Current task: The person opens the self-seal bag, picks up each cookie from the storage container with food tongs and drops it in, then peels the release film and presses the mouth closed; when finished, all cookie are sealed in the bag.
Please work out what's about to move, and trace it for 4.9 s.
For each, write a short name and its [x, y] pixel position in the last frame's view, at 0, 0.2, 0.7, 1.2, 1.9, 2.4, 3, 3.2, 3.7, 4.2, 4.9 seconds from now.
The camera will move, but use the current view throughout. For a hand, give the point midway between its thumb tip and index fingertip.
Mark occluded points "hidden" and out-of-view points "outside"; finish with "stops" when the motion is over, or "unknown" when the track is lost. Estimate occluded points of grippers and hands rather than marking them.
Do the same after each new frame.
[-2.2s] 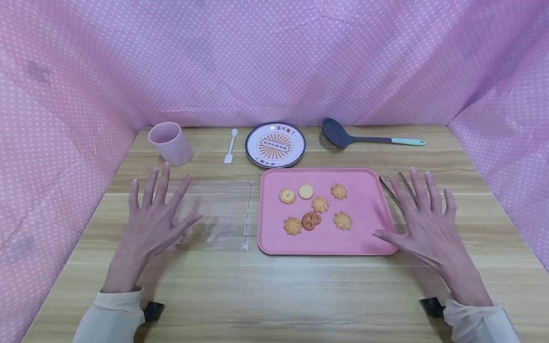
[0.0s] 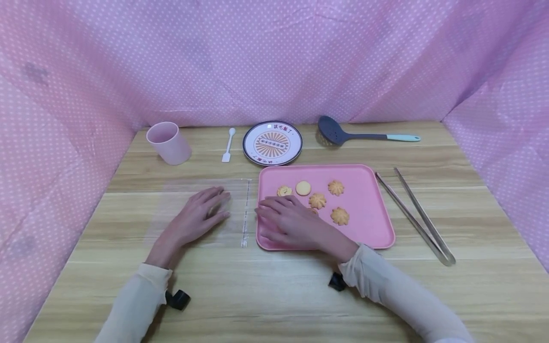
left hand: [225, 205] [226, 206] [227, 208] [227, 208] [226, 209] [224, 208] [226, 214] [224, 213] [218, 207] [213, 205] [212, 203]
right hand: [256, 224] [248, 224] [239, 227] [239, 228] unknown

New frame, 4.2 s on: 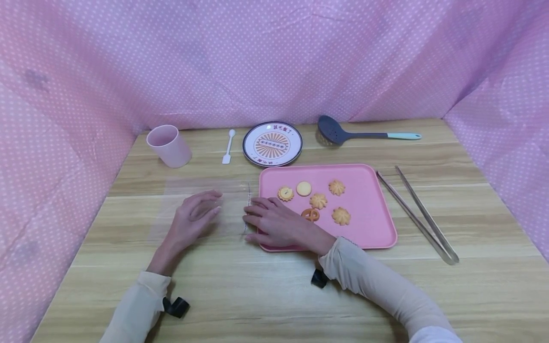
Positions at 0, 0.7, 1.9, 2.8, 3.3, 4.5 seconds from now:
right hand: [241, 231] [241, 231] [326, 205] [422, 207] stops

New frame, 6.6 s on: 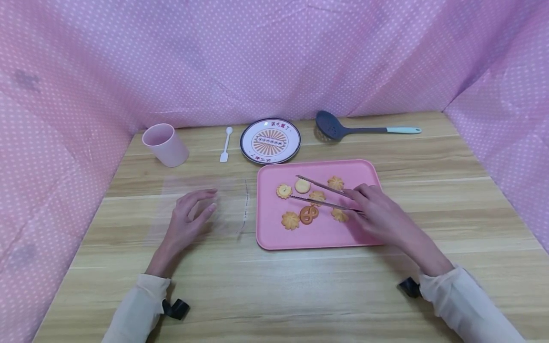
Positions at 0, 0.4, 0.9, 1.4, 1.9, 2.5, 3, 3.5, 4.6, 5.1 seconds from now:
metal food tongs: [340, 198] [331, 198] [328, 199] [327, 200] [321, 199] [294, 203] [273, 207] [262, 208] [292, 201] [327, 194]
scalloped ring cookie: [284, 191] [284, 191] [284, 191] [284, 192] [275, 192] [248, 200] [227, 206] [218, 206] stops
right hand: [346, 205] [336, 203] [332, 204] [331, 203] [325, 203] [297, 206] [274, 210] [260, 210] [295, 204] [330, 199]

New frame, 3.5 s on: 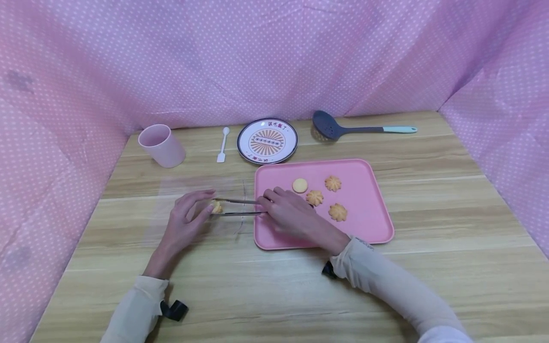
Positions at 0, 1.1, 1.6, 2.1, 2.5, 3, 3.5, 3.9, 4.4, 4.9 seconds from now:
metal food tongs: [259, 208] [289, 201] [324, 194] [342, 195] [343, 196] [342, 196] [341, 196] [328, 199] [311, 200] [291, 203]
smooth round pale cookie: [299, 185] [299, 185] [299, 185] [299, 185] [299, 185] [299, 186] [297, 186] [283, 190] [266, 193] [247, 200]
right hand: [258, 210] [292, 204] [327, 198] [345, 201] [347, 201] [346, 201] [344, 201] [334, 204] [317, 204] [295, 208]

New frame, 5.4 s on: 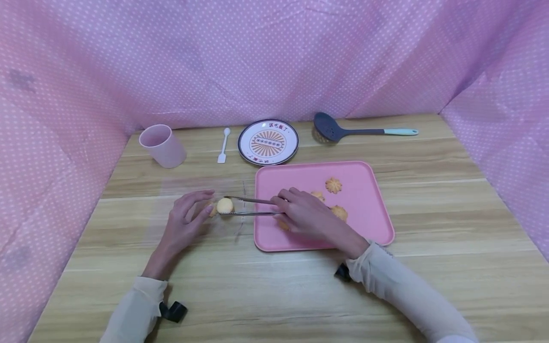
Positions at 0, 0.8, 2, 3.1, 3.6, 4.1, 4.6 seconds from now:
metal food tongs: [270, 208] [260, 209] [344, 201] [364, 212] [362, 212] stops
right hand: [272, 212] [258, 211] [350, 208] [371, 219] [368, 219] stops

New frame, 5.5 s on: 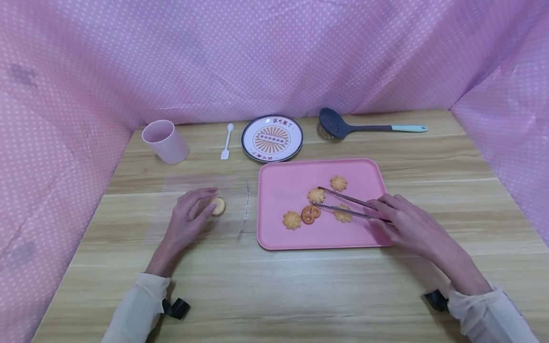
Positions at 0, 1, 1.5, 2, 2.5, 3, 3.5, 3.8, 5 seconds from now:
metal food tongs: [363, 210] [361, 207] [353, 205] [335, 203] [309, 203] [286, 204] [269, 205] [262, 206] [304, 202]
golden flower-shaped cookie: [317, 195] [315, 195] [307, 194] [289, 195] [265, 198] [242, 202] [225, 202] [218, 203] [216, 205]
right hand: [369, 216] [370, 214] [361, 211] [342, 208] [317, 206] [291, 209] [271, 208] [262, 209] [307, 206]

